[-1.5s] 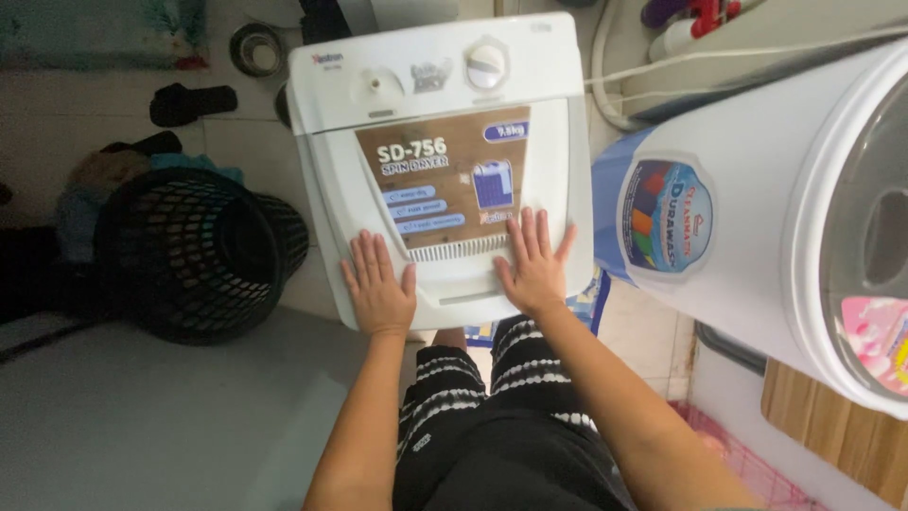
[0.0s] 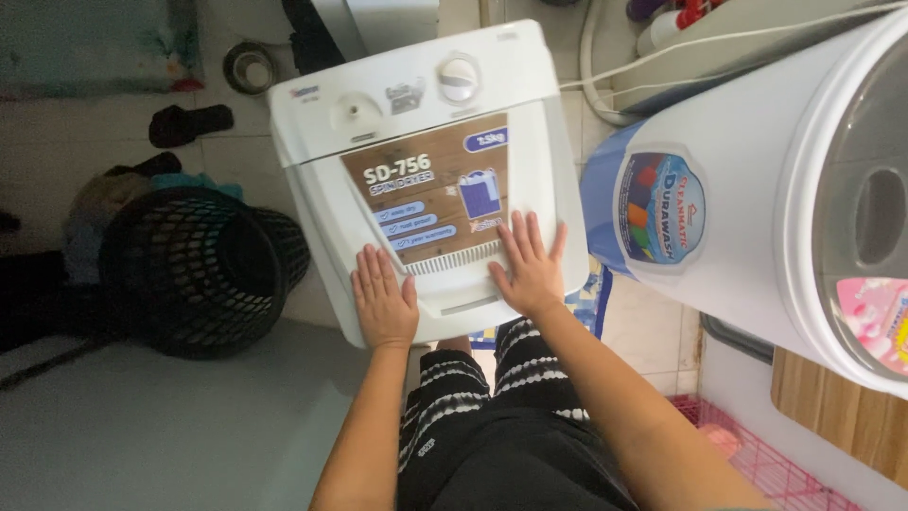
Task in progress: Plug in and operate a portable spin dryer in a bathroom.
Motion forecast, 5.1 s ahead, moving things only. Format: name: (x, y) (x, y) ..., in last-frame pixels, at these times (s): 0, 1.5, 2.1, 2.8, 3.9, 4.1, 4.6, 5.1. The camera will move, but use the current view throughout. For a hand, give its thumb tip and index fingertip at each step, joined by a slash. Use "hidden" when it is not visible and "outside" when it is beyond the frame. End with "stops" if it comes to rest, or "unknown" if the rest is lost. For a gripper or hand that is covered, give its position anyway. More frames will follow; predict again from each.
left hand: (411, 278)/(378, 250) (426, 281)/(378, 251) (441, 329)/(381, 252) stops

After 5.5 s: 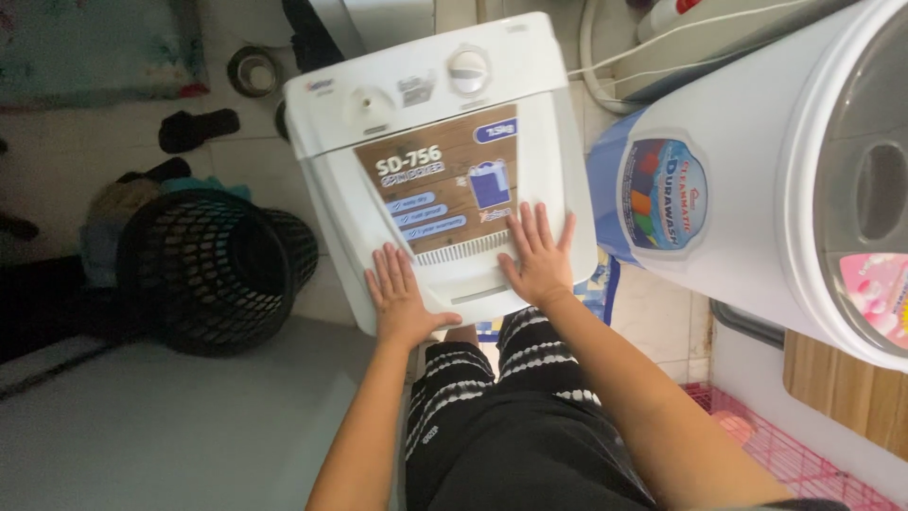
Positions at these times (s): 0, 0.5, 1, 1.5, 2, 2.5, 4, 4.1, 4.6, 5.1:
left hand: (462, 321)/(394, 250) (460, 323)/(394, 250) (462, 320)/(395, 250) (464, 320)/(396, 251) (465, 317)/(395, 250) (467, 317)/(399, 252) (470, 311)/(400, 253) (471, 313)/(401, 255) (470, 310)/(400, 252) (420, 224)/(377, 183)

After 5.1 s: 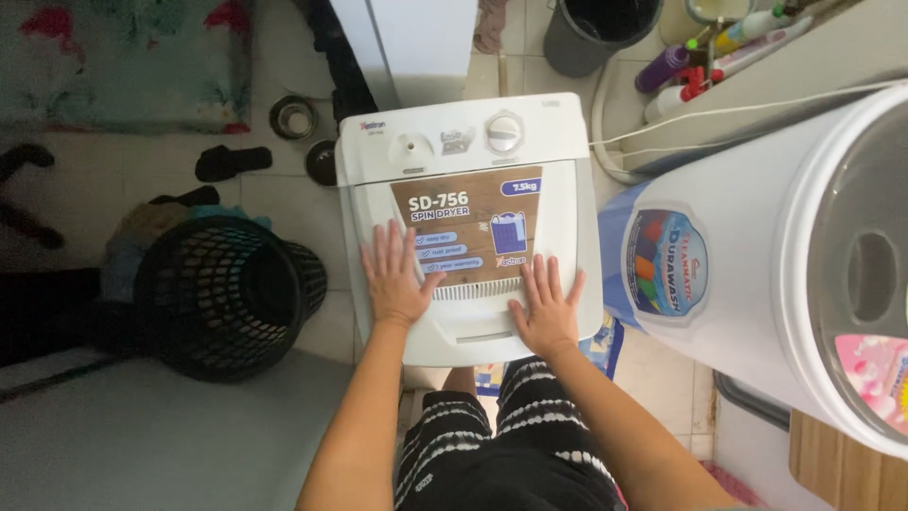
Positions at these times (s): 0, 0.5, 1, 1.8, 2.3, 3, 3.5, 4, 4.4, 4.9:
right hand: (513, 302)/(527, 263) (518, 284)/(530, 256) (479, 238)/(496, 196) stops

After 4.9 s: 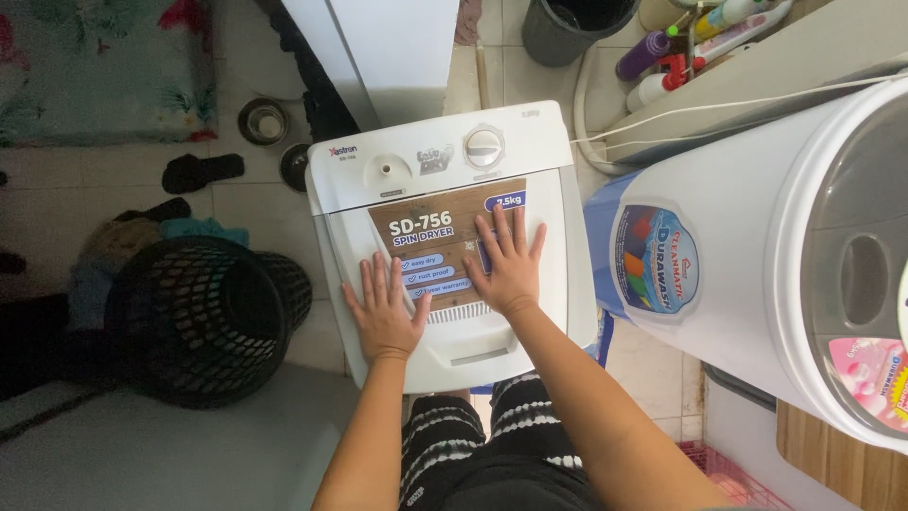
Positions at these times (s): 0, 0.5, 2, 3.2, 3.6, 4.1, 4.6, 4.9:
black plastic laundry basket: (206, 321) (206, 321) (206, 321) (206, 321) (206, 321) (206, 321) (234, 277) (242, 279)
left hand: (427, 295)/(394, 257) (428, 295)/(395, 257) (428, 293)/(394, 256) (431, 291)/(401, 259) (426, 255)/(395, 230) (253, 295)/(260, 288) (216, 325)/(231, 296) (213, 317)/(224, 309)
right hand: (467, 259)/(480, 217) (467, 259)/(480, 216) (467, 258)/(481, 215) (473, 256)/(485, 216) (471, 222)/(484, 183) (472, 213)/(484, 175) (471, 206)/(483, 167) (475, 211)/(489, 172)

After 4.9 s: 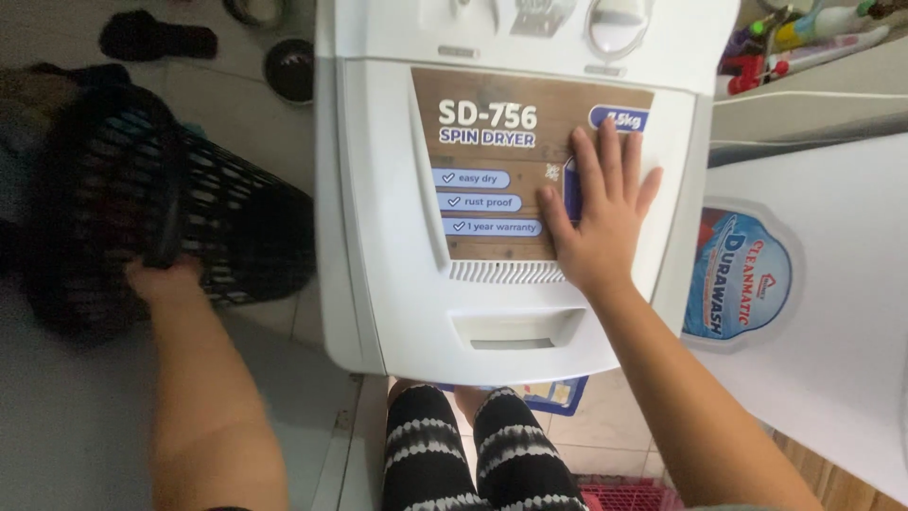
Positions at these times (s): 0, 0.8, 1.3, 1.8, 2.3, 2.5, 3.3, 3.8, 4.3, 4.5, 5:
black plastic laundry basket: (163, 213) outside hidden hidden hidden hidden hidden outside outside outside outside
left hand: (131, 261)/(154, 254) outside unknown
right hand: (544, 190)/(580, 135) (570, 227)/(567, 170) outside/(744, 345) outside outside outside outside outside outside outside outside

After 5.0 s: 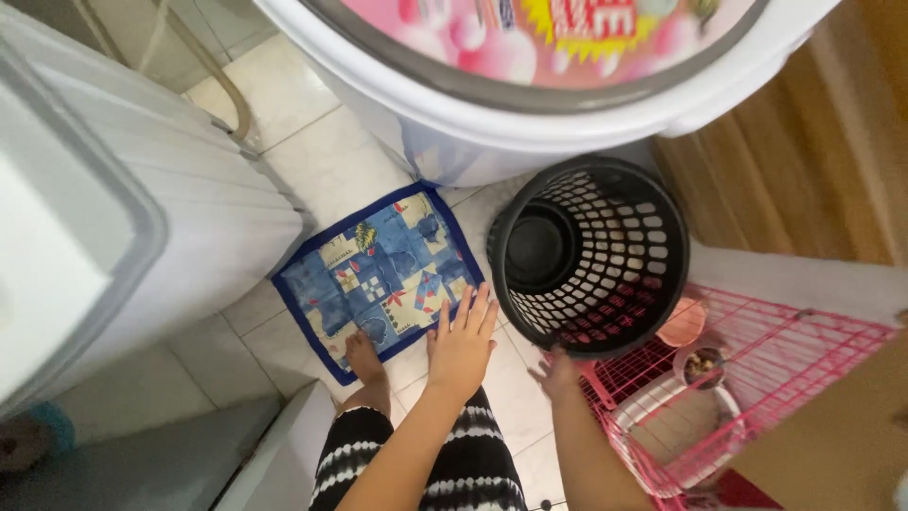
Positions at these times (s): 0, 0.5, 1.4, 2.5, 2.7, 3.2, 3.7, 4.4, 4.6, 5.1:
left hand: (494, 347)/(493, 301) (385, 393)/(360, 333) outside outside outside outside outside outside outside outside
right hand: (556, 345)/(551, 342) (486, 367)/(509, 318) outside outside outside outside outside outside outside outside

